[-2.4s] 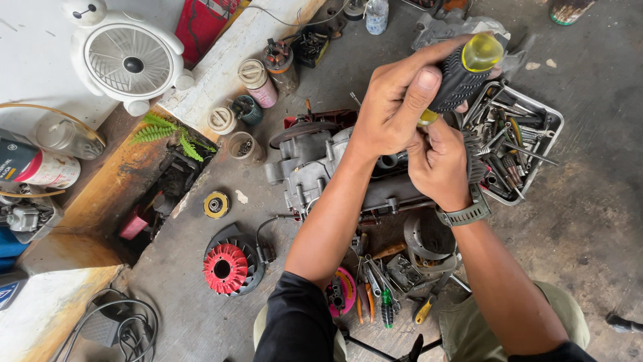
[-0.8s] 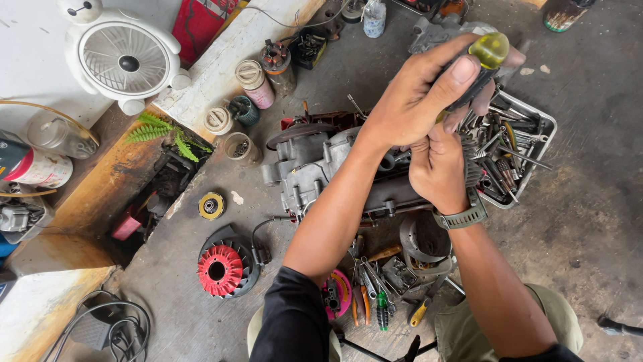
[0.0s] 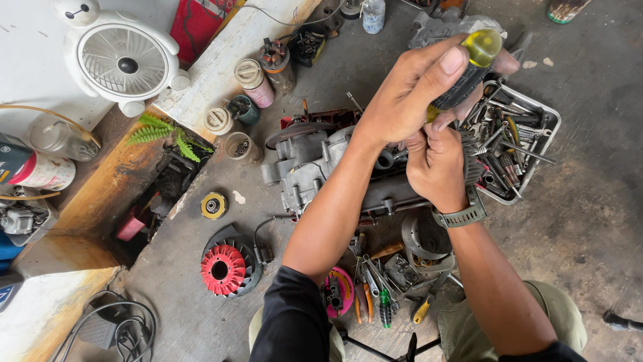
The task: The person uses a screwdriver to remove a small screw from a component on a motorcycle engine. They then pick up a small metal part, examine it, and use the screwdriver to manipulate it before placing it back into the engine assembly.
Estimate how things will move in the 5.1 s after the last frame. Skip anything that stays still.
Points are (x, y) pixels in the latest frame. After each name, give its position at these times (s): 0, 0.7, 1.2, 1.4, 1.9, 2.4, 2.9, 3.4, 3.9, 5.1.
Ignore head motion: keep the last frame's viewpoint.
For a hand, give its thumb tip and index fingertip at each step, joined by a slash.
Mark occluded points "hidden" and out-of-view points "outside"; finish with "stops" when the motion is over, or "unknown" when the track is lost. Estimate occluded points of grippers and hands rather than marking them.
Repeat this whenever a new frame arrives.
yellow and black screwdriver: (462, 78) (453, 72) (451, 67) (445, 73) (431, 90) (430, 90) (426, 85) (429, 82) (430, 77) (442, 85)
left hand: (460, 59)/(507, 64) (459, 73)/(459, 53) (454, 91)/(456, 42) (431, 115)/(444, 78) (427, 126)/(431, 89) (430, 130)/(429, 89) (409, 125)/(420, 95) (412, 122)/(415, 92) (410, 121)/(412, 84) (420, 125)/(425, 117)
right hand: (410, 128)/(408, 139) (423, 140)/(428, 153) (405, 128)/(408, 128) (412, 118)/(407, 129) (406, 121)/(407, 129) (413, 120)/(409, 133) (399, 128)/(403, 130) (403, 127)/(408, 130) (406, 126)/(402, 129) (408, 131)/(403, 136)

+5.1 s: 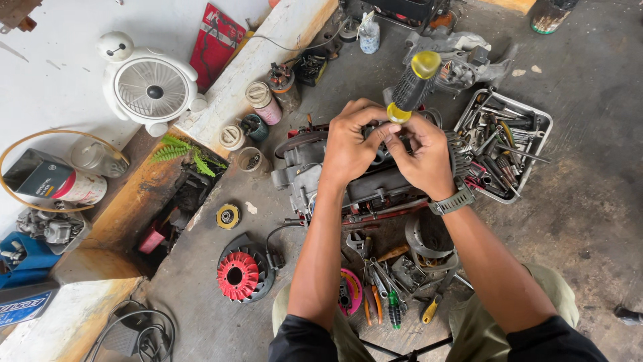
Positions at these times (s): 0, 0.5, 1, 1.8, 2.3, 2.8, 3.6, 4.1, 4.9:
yellow and black screwdriver: (412, 89) (410, 79) (407, 90) (405, 86) (403, 91) (397, 89) (398, 103) (401, 95) (390, 100)
left hand: (398, 122)/(400, 116) (391, 120)/(397, 109) (394, 122)/(397, 115) (389, 120)/(395, 112) (395, 122)/(395, 108) (393, 121)/(393, 118) (405, 130)/(393, 92) (399, 125)/(395, 96) (398, 125)/(395, 101)

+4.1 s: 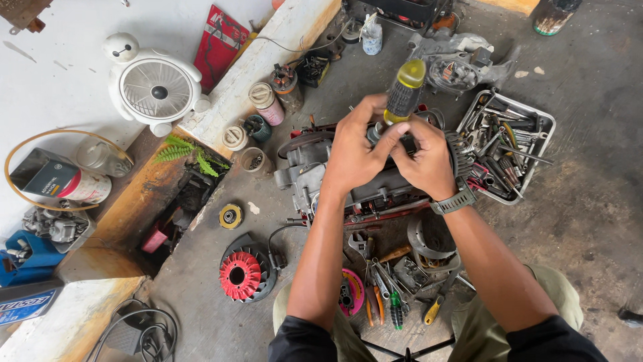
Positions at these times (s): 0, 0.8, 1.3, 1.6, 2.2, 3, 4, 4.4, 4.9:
yellow and black screwdriver: (404, 95) (393, 99) (397, 96) (395, 98) (403, 94) (406, 89) (351, 85) stops
left hand: (402, 124)/(398, 96) (401, 125)/(398, 101) (401, 125)/(391, 95) (397, 125)/(395, 97) (400, 123)/(394, 98) (395, 120)/(394, 92) (376, 110)/(349, 92) (372, 108)/(347, 91) (367, 108)/(342, 87)
right hand: (391, 128)/(387, 128) (394, 128)/(385, 132) (395, 125)/(388, 138) (396, 125)/(386, 134) (398, 125)/(391, 136) (396, 123)/(386, 131) (384, 139)/(389, 136) (384, 138)/(388, 138) (388, 134)/(392, 134)

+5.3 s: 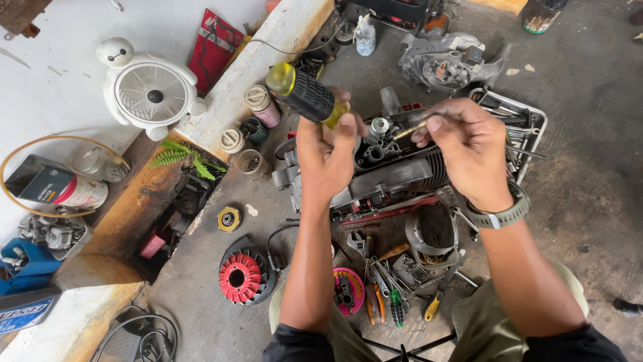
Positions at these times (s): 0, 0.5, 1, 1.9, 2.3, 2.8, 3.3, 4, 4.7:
yellow and black screwdriver: (308, 98) (358, 175) (346, 196) (336, 186) (341, 187) (338, 206) (338, 207) (340, 212) (342, 213)
small brass carburetor jet: (410, 131) (439, 152) (412, 164) (410, 172) (412, 171) (414, 176) (408, 177) (403, 182) (402, 183)
left hand: (350, 115)/(351, 102) (408, 164)/(411, 149) (399, 174)/(396, 165) (380, 166)/(386, 173) (394, 180)/(395, 163) (394, 180)/(395, 176) (396, 183)/(395, 172) (398, 188)/(397, 181) (396, 185)/(395, 180)
right hand: (433, 120)/(427, 119) (469, 151)/(464, 140) (439, 163)/(437, 155) (420, 176)/(428, 160) (422, 178)/(437, 162) (419, 180)/(421, 165) (419, 181)/(421, 168) (420, 178)/(419, 169) (413, 184)/(414, 174)

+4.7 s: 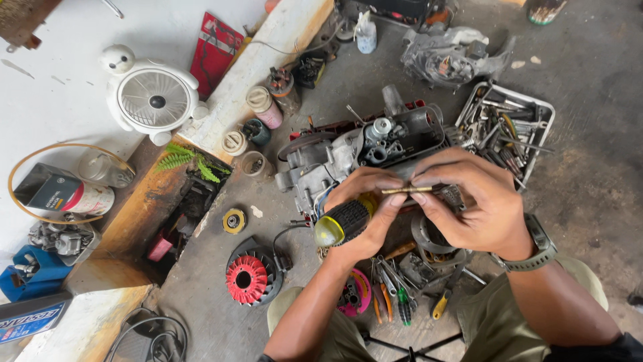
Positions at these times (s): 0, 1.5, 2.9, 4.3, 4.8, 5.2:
yellow and black screwdriver: (346, 221) (350, 268) (340, 253) (387, 310) (367, 277) (368, 276)
small brass carburetor jet: (407, 190) (373, 264) (394, 246) (435, 279) (406, 263) (413, 267)
small wire brush: hidden hidden (449, 256) (476, 254) (452, 261) (454, 264)
left hand: (400, 192)/(400, 186) (374, 270)/(377, 272) (381, 256)/(387, 249) (429, 287)/(426, 276) (413, 273)/(406, 240) (416, 281)/(408, 268)
right hand: (418, 191)/(418, 180) (402, 276)/(409, 275) (447, 260)/(450, 251) (462, 274)/(479, 261) (454, 282)/(463, 268) (464, 276)/(471, 265)

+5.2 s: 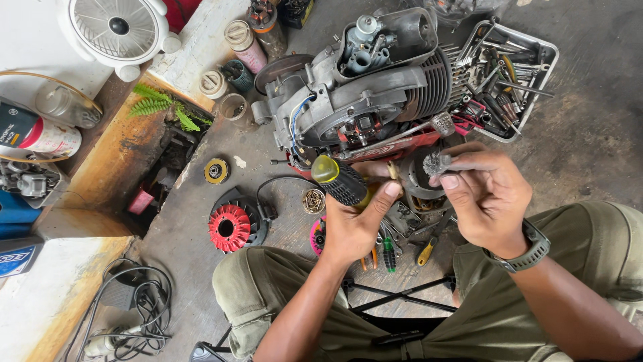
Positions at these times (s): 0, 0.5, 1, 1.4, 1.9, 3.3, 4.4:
yellow and black screwdriver: (343, 184) (346, 176) (353, 171) (340, 172) stops
small brass carburetor jet: (393, 172) (405, 169) (403, 164) (398, 162) (395, 165) stops
small wire brush: (438, 167) (432, 170) (423, 173) (410, 166) (408, 172) (414, 169) (419, 160)
left hand: (395, 187)/(387, 174) (396, 182)/(403, 173) (396, 184)/(399, 175) (390, 178)/(389, 175) (391, 184)/(394, 173) (390, 185)/(393, 181) (387, 186)/(395, 184)
right hand: (449, 179)/(457, 166) (441, 176)/(448, 166) (427, 171)/(433, 170) (414, 164)/(421, 165) (419, 170)/(425, 171) (418, 163)/(429, 171) (424, 160)/(433, 167)

